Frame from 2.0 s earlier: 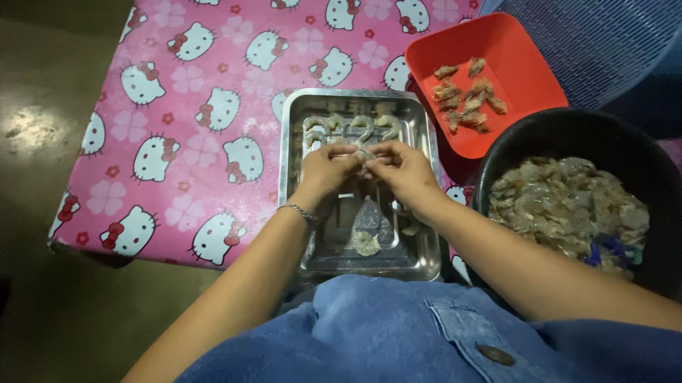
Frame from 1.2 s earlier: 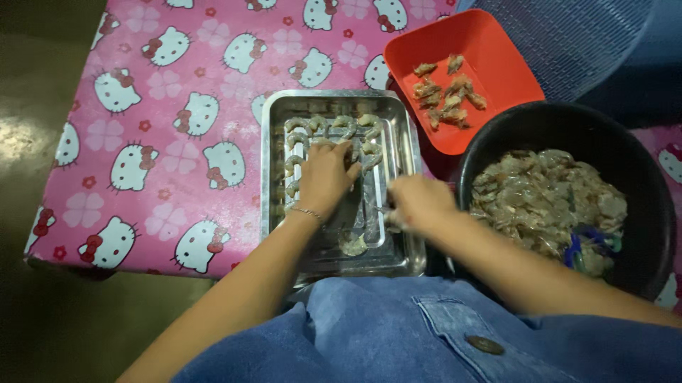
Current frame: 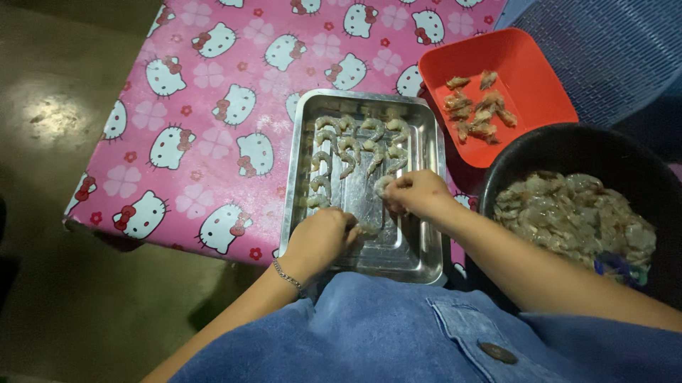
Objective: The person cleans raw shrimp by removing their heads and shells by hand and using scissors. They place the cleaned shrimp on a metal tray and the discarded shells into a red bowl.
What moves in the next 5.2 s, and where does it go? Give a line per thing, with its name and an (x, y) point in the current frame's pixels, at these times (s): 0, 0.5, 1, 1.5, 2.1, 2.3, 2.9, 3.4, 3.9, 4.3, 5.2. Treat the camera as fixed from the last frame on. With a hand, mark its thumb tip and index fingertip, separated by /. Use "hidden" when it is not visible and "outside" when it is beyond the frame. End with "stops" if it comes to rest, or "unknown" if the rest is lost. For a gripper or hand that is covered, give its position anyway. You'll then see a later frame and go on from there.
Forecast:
peeled shrimp: (383, 186) (376, 188) (354, 187) (338, 191) stops
peeled shrimp: (364, 228) (357, 219) (349, 211) (340, 174) (374, 189) (387, 185) (356, 186) stops
peeled shrimp: hidden hidden hidden (354, 245) (350, 241) (349, 240) (345, 236) (360, 218) (376, 194) (385, 198) (383, 199)
left hand: (358, 233)/(353, 227) (358, 226)/(349, 225) (350, 217)/(340, 215) (325, 179)/(323, 179) (363, 195)/(361, 199) (354, 193)/(356, 188) (347, 250)/(346, 231) (356, 227)/(348, 219) (370, 195)/(375, 203) (327, 211)/(329, 199) (296, 207)/(301, 198)
right hand: (386, 192)/(387, 193) (378, 196)/(377, 179) (365, 188)/(366, 179) (358, 181)/(353, 170) (393, 181)/(389, 189) (401, 176)/(404, 185) (369, 196)/(385, 188) (366, 209)/(364, 210) (384, 202)/(380, 194) (395, 202)/(399, 195) (523, 196)/(522, 191)

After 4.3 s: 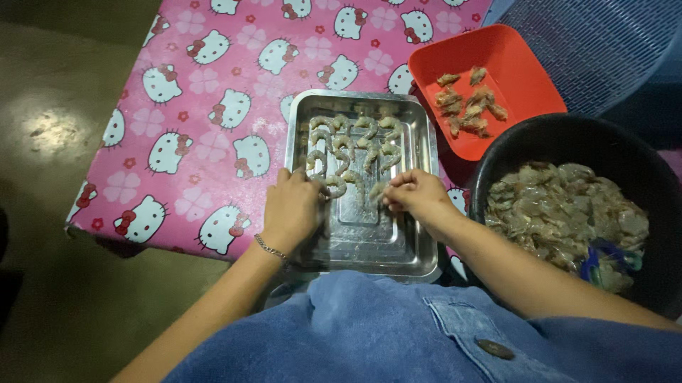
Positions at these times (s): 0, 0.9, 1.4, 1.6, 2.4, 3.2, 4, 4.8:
black basin of shrimp: (575, 216) (575, 216) (575, 216) (575, 216) (561, 223) stops
raw shrimp with tail: hidden hidden hidden hidden hidden (574, 202) (614, 219) (635, 217)
left hand: (320, 206)/(323, 194) (291, 203)/(295, 194) (341, 206)/(333, 200) (362, 205)/(359, 190) (488, 228)/(473, 195) (565, 201)/(541, 181) (602, 220)/(591, 218) (638, 230)/(625, 219)
right hand: (388, 195)/(391, 188) (510, 182)/(510, 178) (502, 180)/(498, 175) (550, 193)/(545, 185) (510, 208)/(506, 184) (600, 208)/(581, 196) (643, 217)/(621, 214) (652, 212)/(619, 216)

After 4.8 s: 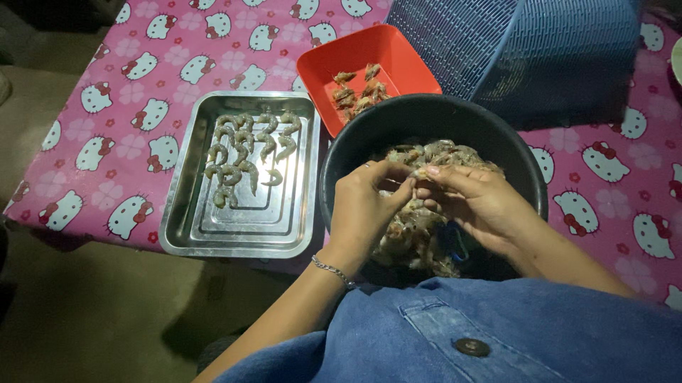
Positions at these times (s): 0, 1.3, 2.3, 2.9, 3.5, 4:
blue-handled scissors: (457, 240) (453, 228) (387, 192) (388, 193) (391, 197) (405, 193)
raw shrimp with tail: (420, 173) (365, 162) (378, 165) (385, 164) (382, 163) (387, 155)
left hand: (412, 183)/(407, 175) (362, 158)/(373, 163) (372, 151)/(381, 152) (374, 152)/(384, 149) (374, 138)/(384, 144) (381, 137)/(390, 140)
right hand: (437, 168)/(419, 177) (452, 239)/(467, 209) (405, 189)/(379, 216) (401, 197)/(381, 218) (399, 203)/(385, 221) (414, 196)/(394, 219)

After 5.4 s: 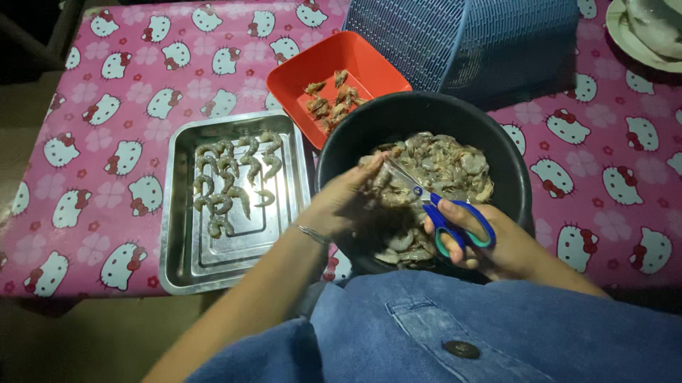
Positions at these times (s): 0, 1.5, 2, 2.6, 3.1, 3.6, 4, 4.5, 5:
blue-handled scissors: (435, 202) (445, 187) (452, 197) (458, 197) (453, 196) (449, 201) (473, 209) (463, 216) (451, 224)
left hand: (376, 157)/(388, 159) (383, 154)/(396, 157) (392, 164)/(400, 173) (390, 162)/(397, 170) (392, 165)/(392, 180) (386, 176)/(385, 186) (368, 153)/(382, 162) (371, 166)/(376, 178) (366, 169)/(376, 172)
right hand: (445, 201)/(429, 227) (448, 190)/(438, 216) (457, 205)/(448, 229) (465, 195)/(451, 230) (463, 197)/(453, 232) (458, 208)/(457, 236) (457, 209)/(470, 186) (407, 181)/(399, 182) (379, 177)/(370, 177)

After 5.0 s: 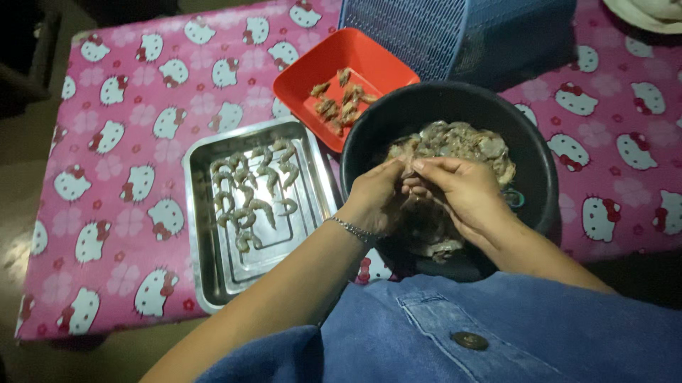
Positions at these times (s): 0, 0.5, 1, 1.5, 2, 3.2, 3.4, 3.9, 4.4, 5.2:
raw shrimp with tail: (408, 166) (415, 169) (410, 171) (405, 169) (431, 163) (431, 156) (431, 155) (453, 140) (440, 160) (422, 162)
left hand: (401, 159)/(412, 161) (412, 166)/(398, 167) (395, 166)/(401, 167) (395, 165)/(398, 166) (387, 161)/(391, 160) (420, 154)/(409, 154) (411, 158)/(407, 157) (411, 157)/(404, 164) (428, 159)/(428, 160) (417, 162)/(413, 156)
right hand: (423, 165)/(412, 166) (424, 166)/(415, 166) (419, 164)/(406, 166) (404, 173)/(405, 170) (433, 160)/(425, 159) (448, 148)/(440, 146) (452, 145)/(442, 146) (468, 141)/(453, 141) (463, 150)/(446, 151) (431, 167)/(428, 162)

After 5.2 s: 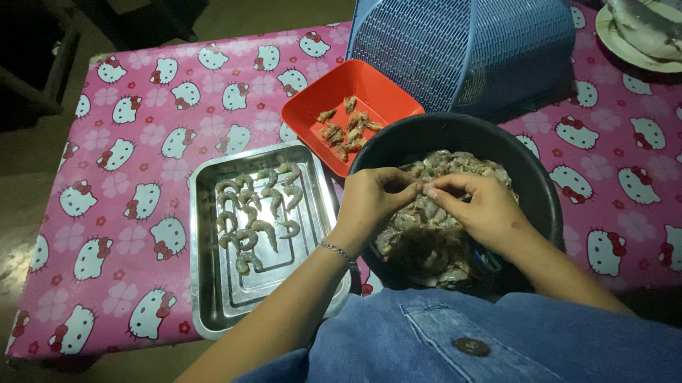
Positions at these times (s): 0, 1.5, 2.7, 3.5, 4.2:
raw shrimp with tail: (423, 189) (426, 196) (446, 186) (430, 179) (431, 183)
left hand: (418, 189)/(414, 183) (416, 196)/(410, 195) (400, 204)/(387, 204) (422, 194)/(421, 193) (406, 181)/(407, 181)
right hand: (431, 194)/(428, 189) (435, 194)/(431, 188) (448, 186)/(444, 183) (443, 181)/(431, 170) (448, 181)/(443, 158)

